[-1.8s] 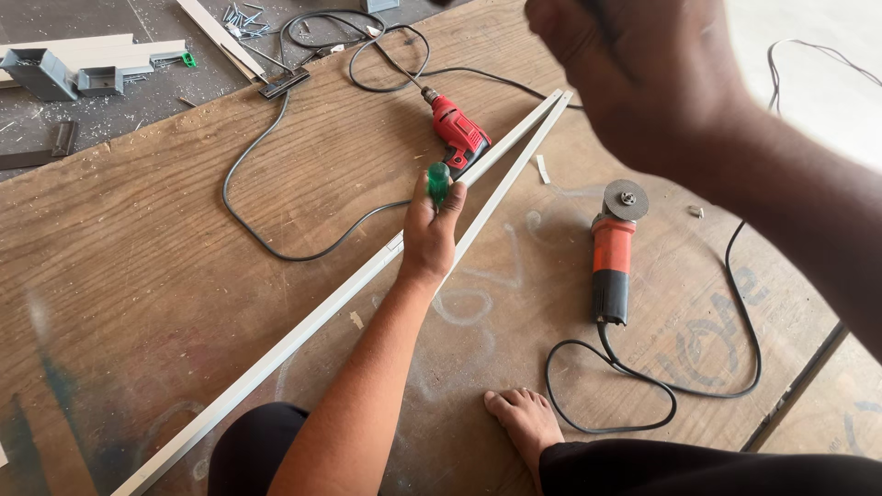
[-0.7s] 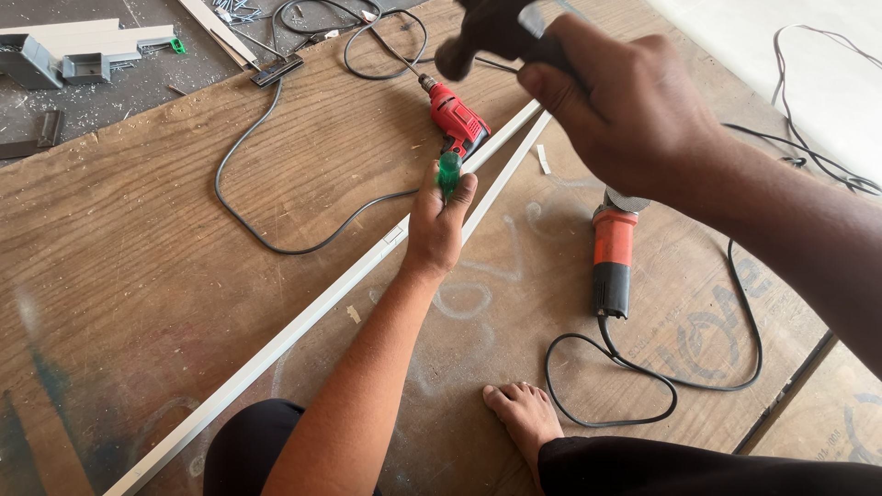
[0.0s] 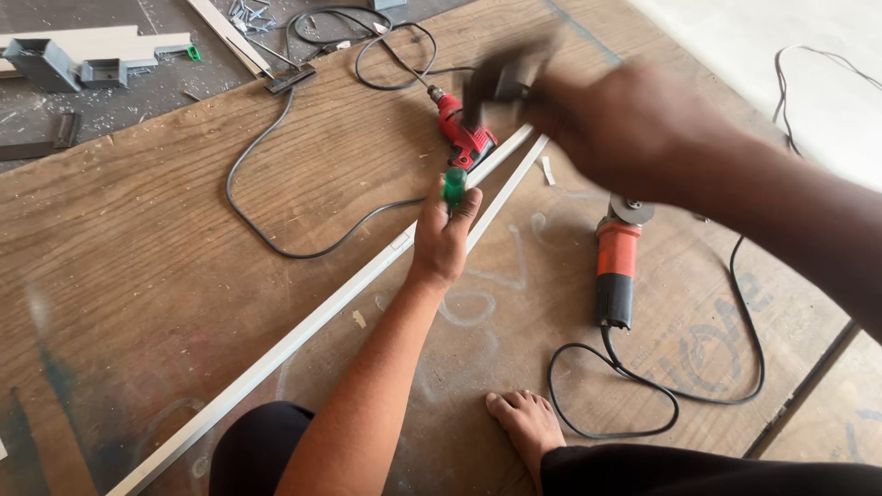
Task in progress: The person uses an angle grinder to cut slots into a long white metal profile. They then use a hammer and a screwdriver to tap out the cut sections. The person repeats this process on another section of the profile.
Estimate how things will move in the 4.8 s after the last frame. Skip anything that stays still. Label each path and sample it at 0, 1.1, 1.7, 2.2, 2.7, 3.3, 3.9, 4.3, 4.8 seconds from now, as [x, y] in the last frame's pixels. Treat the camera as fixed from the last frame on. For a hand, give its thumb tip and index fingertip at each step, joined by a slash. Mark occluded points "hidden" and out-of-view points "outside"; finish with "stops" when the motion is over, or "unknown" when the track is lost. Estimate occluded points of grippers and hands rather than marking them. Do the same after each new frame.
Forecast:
claw hammer: [517, 88] [517, 142] [557, 99] [547, 110] [537, 120] [541, 127] [516, 119] [513, 134] [505, 150]
green-handled screwdriver: [453, 192] [462, 196] [458, 202] [444, 208] [444, 214] [444, 218] [449, 218] [439, 213] [433, 218]
left hand: [473, 188]/[471, 189] [484, 199]/[479, 194] [477, 202]/[474, 203] [464, 206]/[462, 204] [466, 211]/[463, 221] [463, 214]/[461, 227] [470, 216]/[464, 229] [459, 209]/[457, 220] [454, 212]/[455, 224]
right hand: [536, 128]/[540, 107] [539, 172]/[551, 156] [562, 136]/[589, 138] [541, 151]/[564, 145] [532, 159]/[558, 153] [510, 167]/[521, 152] [511, 157]/[534, 147] [510, 171]/[535, 162] [500, 183]/[522, 171]

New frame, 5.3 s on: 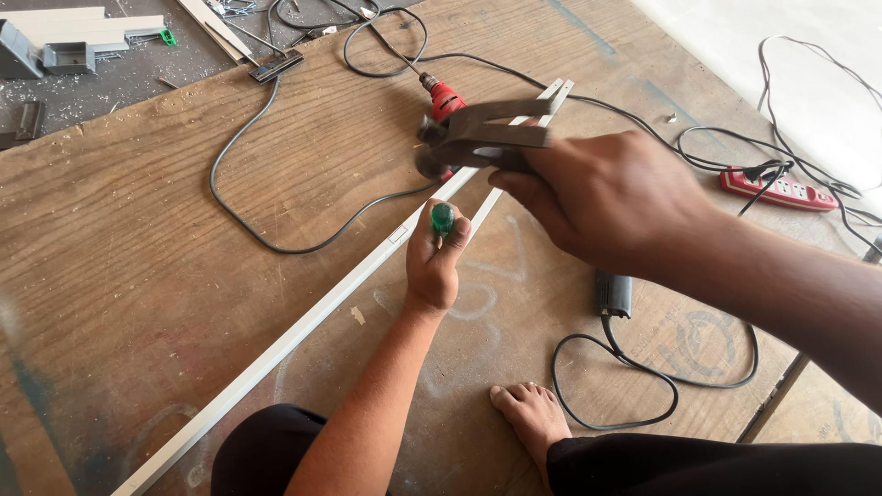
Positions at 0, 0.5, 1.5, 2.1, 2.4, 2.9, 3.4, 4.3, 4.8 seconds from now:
claw hammer: [502, 152] [514, 129] [523, 122] [578, 158] [591, 165] [544, 151] [548, 148] [555, 146] [553, 143]
green-handled screwdriver: [441, 220] [439, 224] [385, 127] [291, 322] [304, 347] [401, 213] [424, 184] [466, 189] [466, 189]
long white metal profile: [397, 237] [397, 237] [397, 237] [386, 254] [427, 273] [445, 274] stops
left hand: [462, 217]/[460, 233] [461, 220]/[455, 232] [408, 123]/[405, 138] [354, 293]/[351, 293] [377, 331]/[376, 327] [430, 205]/[409, 237] [455, 172]/[441, 201] [499, 193]/[477, 210] [494, 195]/[476, 212]
right hand: [513, 186]/[534, 180] [475, 159]/[485, 130] [518, 154]/[537, 148] [574, 191]/[596, 195] [584, 192]/[603, 196] [541, 176]/[559, 178] [537, 174]/[559, 173] [549, 170]/[568, 173] [549, 168]/[567, 173]

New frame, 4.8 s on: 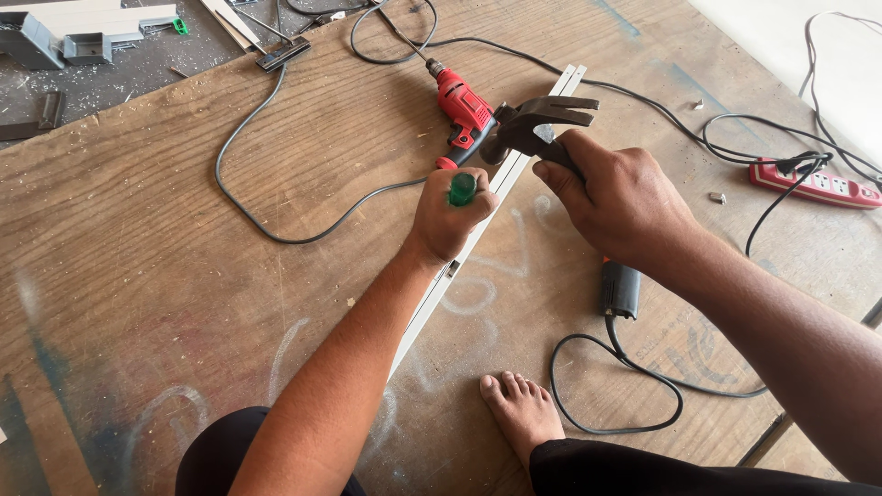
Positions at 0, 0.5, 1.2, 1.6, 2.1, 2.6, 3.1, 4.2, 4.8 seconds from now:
claw hammer: [551, 143] [533, 141] [531, 142] [526, 146] [556, 101] [569, 116] [588, 129] [623, 277] [551, 325]
green-handled screwdriver: [462, 190] [466, 201] [462, 191] [458, 195] [451, 204] [455, 206] [449, 212] [474, 271] [471, 324]
long white metal profile: [452, 270] [452, 270] [452, 270] [452, 270] [452, 270] [452, 270] [452, 270] [510, 174] [408, 209]
long white metal profile: [440, 274] [440, 274] [440, 274] [440, 274] [440, 274] [440, 274] [440, 274] [500, 168] [397, 205]
left hand: [492, 196]/[472, 213] [494, 204]/[481, 219] [489, 198]/[477, 213] [486, 199]/[479, 214] [476, 202]/[462, 220] [480, 207]/[468, 224] [475, 213]/[464, 229] [508, 192]/[470, 177] [386, 264]/[357, 244]
right hand: [546, 170]/[567, 174] [563, 170]/[563, 147] [543, 147]/[560, 134] [589, 148]/[553, 105] [592, 158]/[595, 133] [548, 152]/[574, 153] [537, 146]/[536, 122] [577, 231]/[593, 246] [530, 271]/[548, 267]

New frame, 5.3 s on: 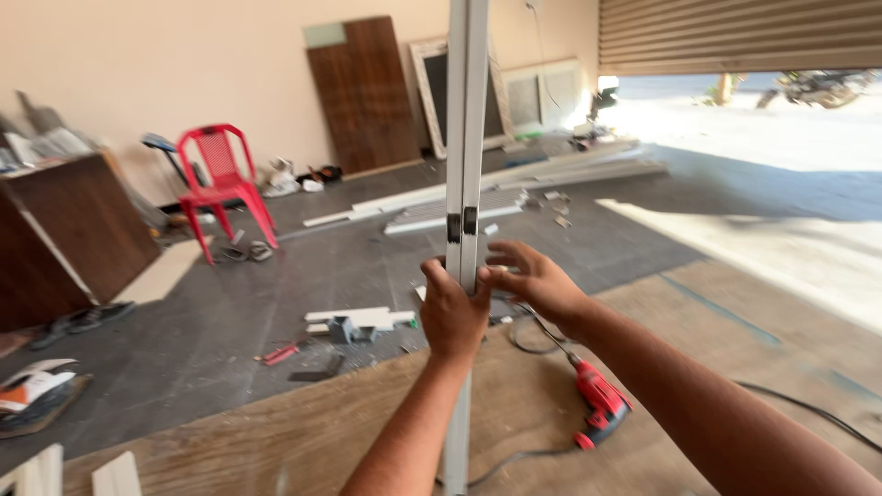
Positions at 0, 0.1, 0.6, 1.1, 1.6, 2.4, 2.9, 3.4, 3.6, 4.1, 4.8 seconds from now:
long white metal profile: [470, 222] [445, 229] [442, 248] [457, 383] [450, 382] [345, 351] [393, 421] [412, 430] [412, 433] [424, 432] [413, 431]
long white metal profile: [453, 227] [429, 233] [424, 248] [447, 395] [441, 390] [334, 355] [384, 425] [404, 434] [403, 437] stops
small metal offcut: hidden hidden hidden hidden [455, 475] [455, 475] [578, 395] [635, 324] stops
left hand: [487, 266]/[447, 264] [472, 271]/[431, 265] [467, 301]/[426, 272] [458, 245]/[411, 226] [441, 252]/[394, 240] [386, 403]/[367, 397] [429, 468]/[406, 478] [451, 479]/[418, 484] [450, 477]/[420, 487] outside/[408, 488] outside/[405, 463]
right hand: [486, 270]/[492, 246] [440, 267]/[444, 235] [435, 297]/[431, 276] unknown

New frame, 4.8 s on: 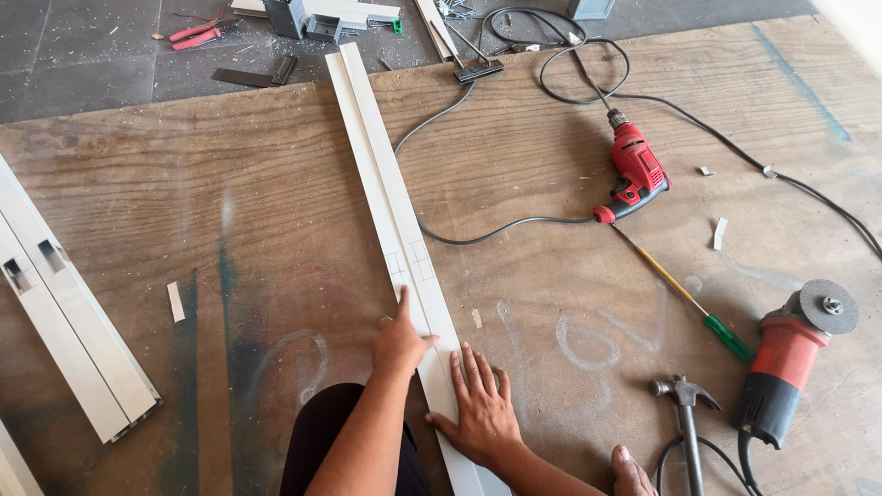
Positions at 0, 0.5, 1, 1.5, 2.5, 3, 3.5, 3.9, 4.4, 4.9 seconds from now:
long white metal profile: [420, 260] [426, 278] [455, 262] [441, 275] [443, 265] [458, 253] stops
long white metal profile: [395, 266] [406, 286] [435, 267] [421, 284] [422, 271] [435, 260] stops
orange and black angle grinder: [786, 361] [786, 361] [786, 361] [786, 361] [774, 356] [754, 361] [558, 346] [536, 368] stops
left hand: [435, 335]/[397, 286] [457, 377]/[425, 307] [488, 342]/[453, 282] [480, 359]/[445, 300] [472, 345]/[451, 301] [487, 333]/[476, 296] [569, 296]/[548, 263] [531, 309]/[536, 287] [528, 311]/[529, 279] [526, 302]/[526, 272]
right hand: [427, 418]/[456, 352] [454, 458]/[469, 380] [474, 395]/[500, 347] [467, 419]/[491, 364] [517, 473]/[507, 453] [736, 360]/[778, 367] [568, 367]/[588, 333] [520, 304]/[509, 256] [516, 271]/[514, 236] [510, 270]/[510, 231]

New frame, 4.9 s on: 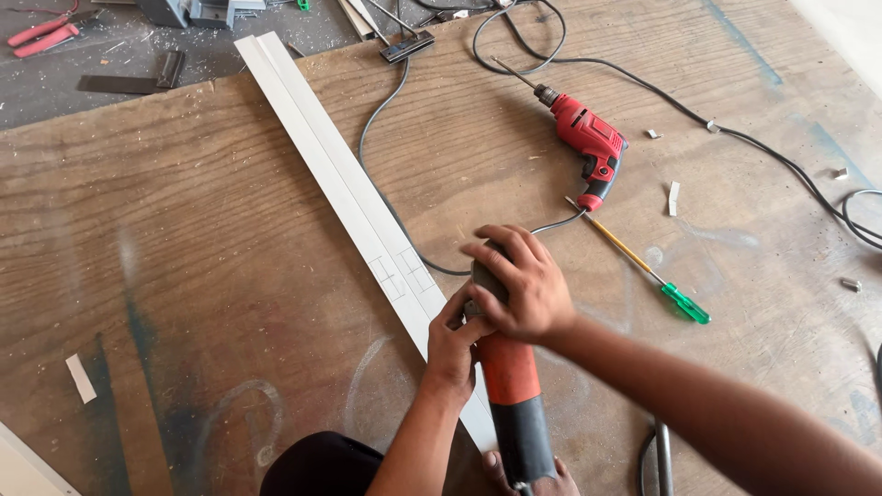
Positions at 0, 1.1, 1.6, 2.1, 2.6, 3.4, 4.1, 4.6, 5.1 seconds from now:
orange and black angle grinder: [510, 372] [486, 343] [475, 320] [498, 324] [487, 320] [506, 305] [464, 308] [500, 292] [519, 277]
red electric drill: [590, 134] [590, 134] [590, 134] [590, 134] [590, 134] [590, 134] [581, 130] [566, 119] [566, 119]
left hand: [492, 320]/[488, 281] [445, 289]/[459, 269] [460, 271]/[442, 252] [493, 275]/[478, 256] [475, 272]/[458, 248] [534, 320]/[508, 303] [472, 314]/[467, 298] [499, 296]/[494, 286] [493, 284]/[500, 268]
right hand: [473, 291]/[468, 247] [484, 296]/[502, 226] [561, 421]/[535, 346] [581, 446]/[550, 355] [583, 423]/[545, 353] [507, 339]/[506, 303] [560, 222]/[562, 204] [514, 299]/[500, 293] [494, 280]/[498, 263]

